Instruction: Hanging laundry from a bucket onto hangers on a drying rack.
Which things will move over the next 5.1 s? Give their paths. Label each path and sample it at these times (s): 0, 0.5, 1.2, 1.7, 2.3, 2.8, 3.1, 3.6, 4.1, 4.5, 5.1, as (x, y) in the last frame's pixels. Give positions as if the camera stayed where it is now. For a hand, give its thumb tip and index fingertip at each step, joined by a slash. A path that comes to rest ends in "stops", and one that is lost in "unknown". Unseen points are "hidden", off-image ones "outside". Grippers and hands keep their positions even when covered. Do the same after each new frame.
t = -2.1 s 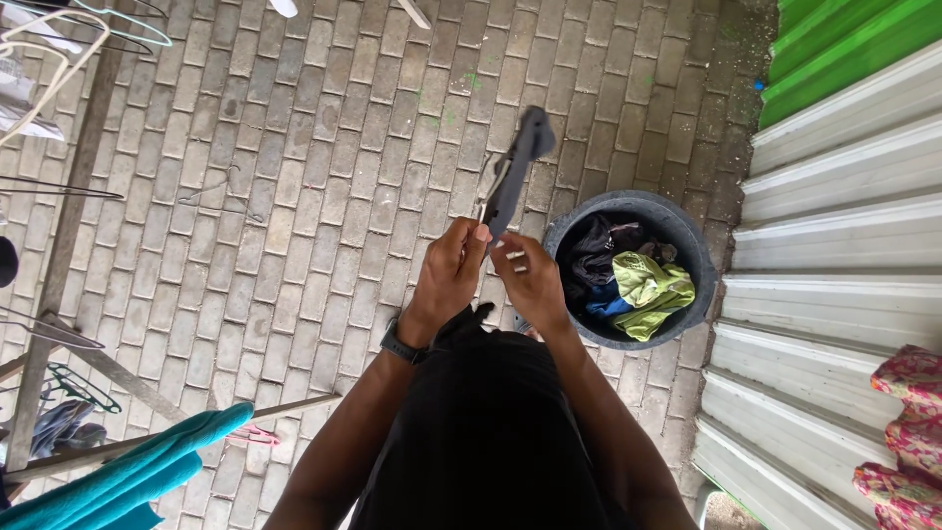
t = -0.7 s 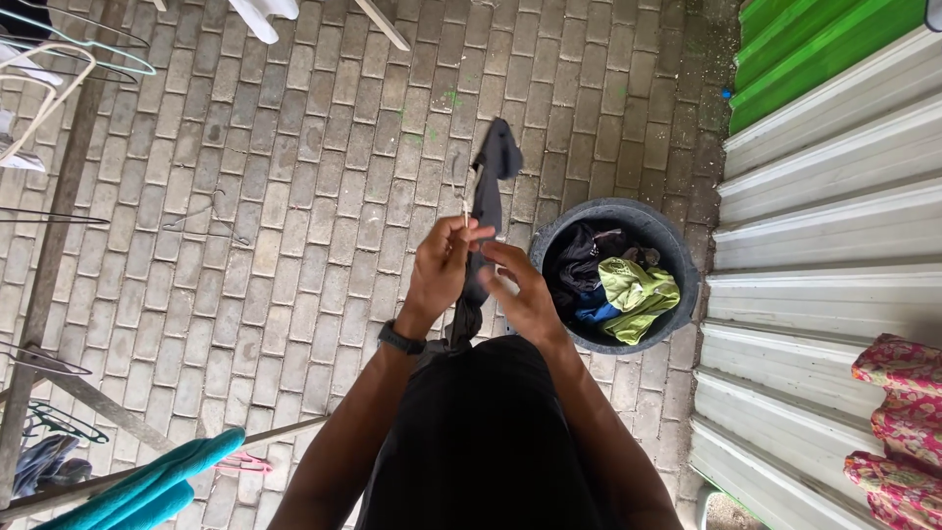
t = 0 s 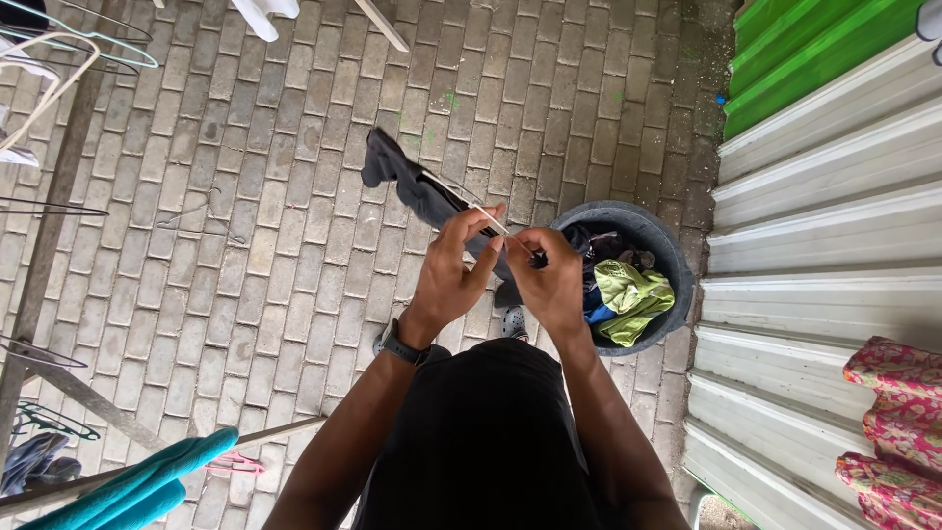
dark gray shirt: (434, 206) (501, 276) (486, 199) (451, 223) (457, 233) (433, 259) (459, 287) (458, 354) (364, 515) outside outside
white wire hanger: (490, 221) (494, 238) (463, 225) (412, 232) (415, 246) (456, 276) (470, 288) (458, 331) (352, 492) outside outside
left hand: (497, 238)/(487, 214) (485, 249)/(471, 245) (458, 245)/(451, 260) (411, 244)/(412, 271) (406, 252)/(404, 290) (464, 288)/(434, 310) (475, 303)/(448, 317) (413, 395)/(375, 376) outside outside outside
right hand: (512, 246)/(515, 239) (543, 246)/(548, 240) (455, 275)/(453, 252) (438, 286)/(438, 277) (432, 294)/(432, 288) (489, 252)/(499, 226) (483, 286)/(483, 286) (463, 316)/(475, 314) (354, 477)/(357, 471) outside outside

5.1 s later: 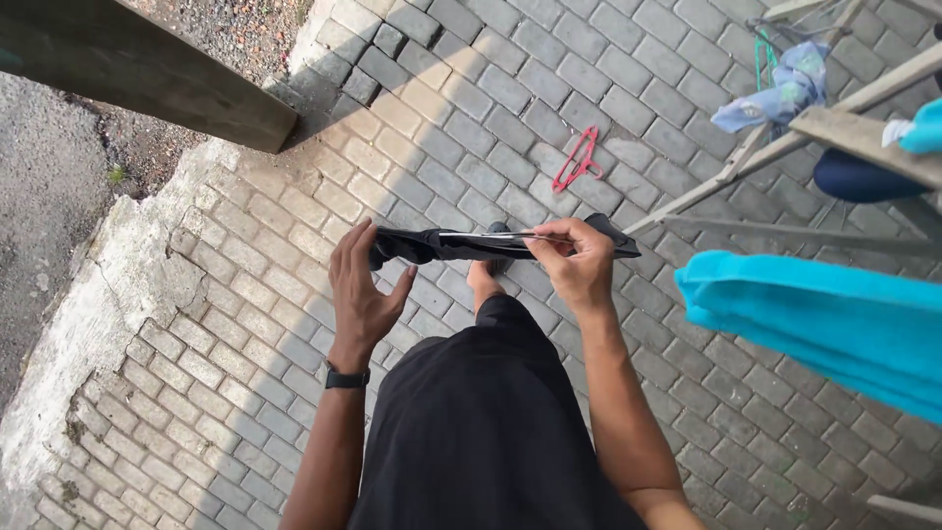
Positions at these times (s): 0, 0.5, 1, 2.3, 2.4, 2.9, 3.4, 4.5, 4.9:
dark gray shirt: (478, 247) (466, 45) outside outside outside outside outside outside outside
white wire hanger: (527, 236) outside outside outside outside outside outside outside outside
left hand: (412, 268)/(378, 226) (538, 5)/outside outside outside outside outside outside outside outside
right hand: (532, 238)/(538, 231) (597, 14)/(583, 18) outside outside outside outside outside outside outside

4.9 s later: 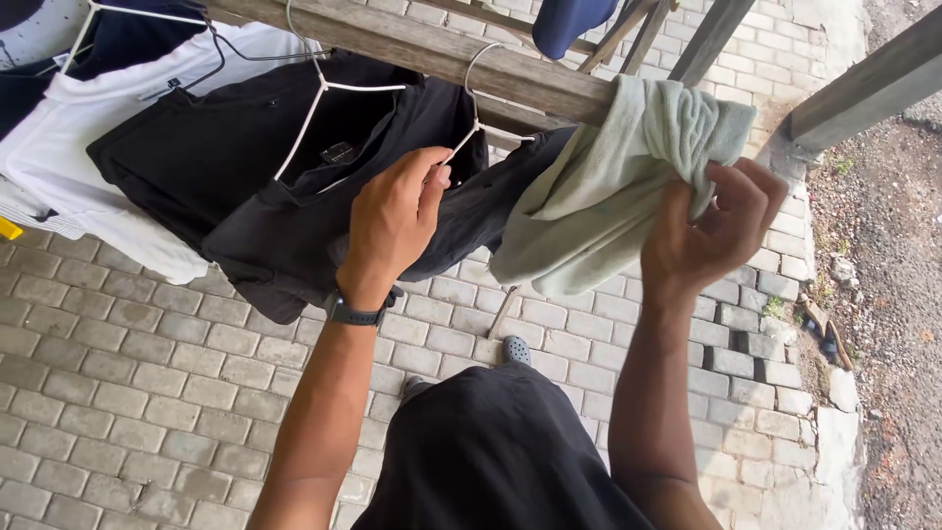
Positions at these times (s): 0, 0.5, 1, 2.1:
pale green towel: (626, 177) (745, 135) (820, 96) (648, 110)
left hand: (443, 170)/(442, 154) (458, 162)/(457, 130) (466, 163)/(463, 127) (462, 158)/(456, 123)
right hand: (687, 176)/(713, 172) (797, 75)/(817, 63) (713, 75)/(718, 59) (717, 25)/(700, 34)

